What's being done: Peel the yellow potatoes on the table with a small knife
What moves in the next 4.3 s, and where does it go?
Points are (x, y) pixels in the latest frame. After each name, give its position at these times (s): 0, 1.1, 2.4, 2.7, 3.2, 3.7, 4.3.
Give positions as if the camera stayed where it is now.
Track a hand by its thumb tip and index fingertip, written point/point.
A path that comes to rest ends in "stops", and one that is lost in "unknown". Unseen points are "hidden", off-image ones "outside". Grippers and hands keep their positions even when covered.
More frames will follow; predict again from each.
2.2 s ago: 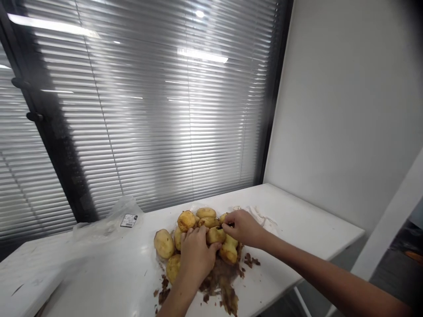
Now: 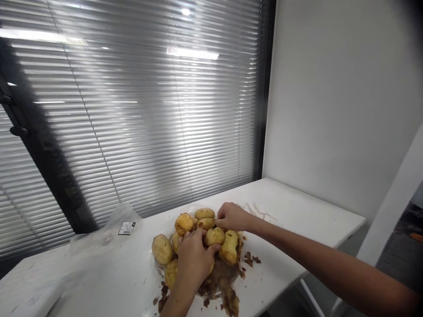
small black knife: (217, 219) (219, 219) (216, 230) (216, 230) (217, 217) (217, 215) hidden
left hand: (214, 246)/(208, 240) (214, 248)/(208, 239) (215, 250)/(209, 239) (214, 249)/(208, 239) (215, 250)/(209, 241) (215, 254)/(210, 243) (217, 255)/(212, 247)
right hand: (218, 225)/(219, 231) (222, 226)/(226, 231) (220, 227)/(223, 232) (222, 228)/(224, 232) (219, 217)/(220, 225) (216, 216)/(215, 219) (225, 232)/(221, 239)

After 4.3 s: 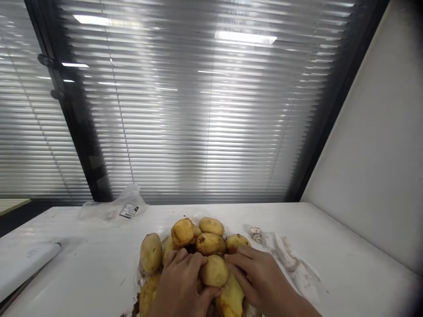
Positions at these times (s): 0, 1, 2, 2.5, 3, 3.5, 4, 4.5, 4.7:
small black knife: hidden (227, 263) (241, 267) (237, 259) (226, 259) (228, 265) (227, 271) (225, 272) (226, 269)
left hand: (212, 291)/(208, 274) (210, 290)/(205, 272) (212, 292)/(205, 272) (209, 287)/(207, 271) (219, 291)/(207, 273) (221, 287)/(211, 270) stops
right hand: (231, 265)/(222, 270) (228, 266)/(244, 283) (231, 270)/(235, 277) (233, 257)/(236, 262) (231, 253)/(235, 260) (232, 261)/(226, 265) (236, 268)/(227, 273) stops

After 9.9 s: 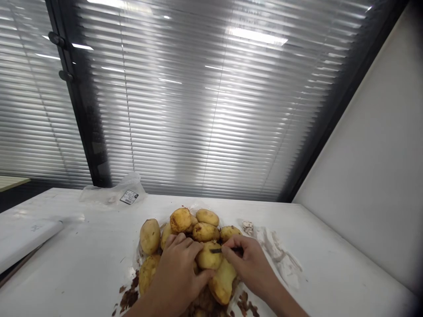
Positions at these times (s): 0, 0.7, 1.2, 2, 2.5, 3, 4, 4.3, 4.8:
small black knife: (223, 250) (230, 245) (232, 242) (227, 239) (228, 237) (230, 235) (232, 242) (231, 243) (226, 246)
right hand: (226, 248)/(226, 258) (228, 245)/(228, 256) (227, 244)/(228, 254) (227, 235)/(225, 242) (227, 235)/(225, 239) (229, 233)/(226, 237) (229, 240)/(231, 249) (230, 241)/(232, 249) (227, 242)/(228, 248)

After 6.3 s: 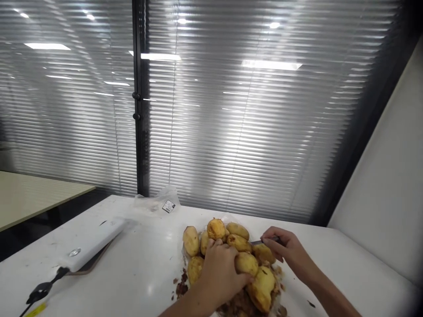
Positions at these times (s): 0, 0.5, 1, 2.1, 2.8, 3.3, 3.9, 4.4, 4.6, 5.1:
small black knife: (264, 240) (259, 235) (255, 248) (256, 250) (258, 245) (258, 247) (258, 247) (260, 247) (259, 244) (257, 242)
right hand: (261, 236)/(263, 242) (257, 235)/(255, 237) (258, 251)/(253, 251) (253, 254)/(251, 255) (249, 247)/(250, 225) (258, 240)/(251, 238) (258, 242)/(255, 254) (254, 244)/(257, 248) (254, 238)/(256, 245) (254, 234)/(255, 245)

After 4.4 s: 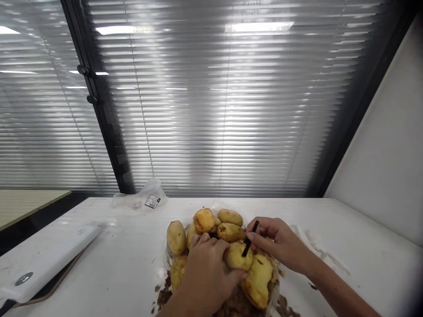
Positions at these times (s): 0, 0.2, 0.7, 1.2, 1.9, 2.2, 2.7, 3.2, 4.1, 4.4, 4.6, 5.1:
small black knife: (251, 239) (250, 236) (248, 232) (249, 231) (251, 228) (252, 229) (251, 240) (250, 238) (249, 249) (250, 251) (252, 241) (252, 244)
right hand: (243, 237)/(248, 240) (243, 230)/(247, 236) (243, 224)/(246, 236) (243, 225)/(245, 235) (245, 225)/(246, 234) (246, 225)/(247, 234) (250, 236)/(247, 244) (247, 235)/(245, 244) (248, 243)/(246, 253) stops

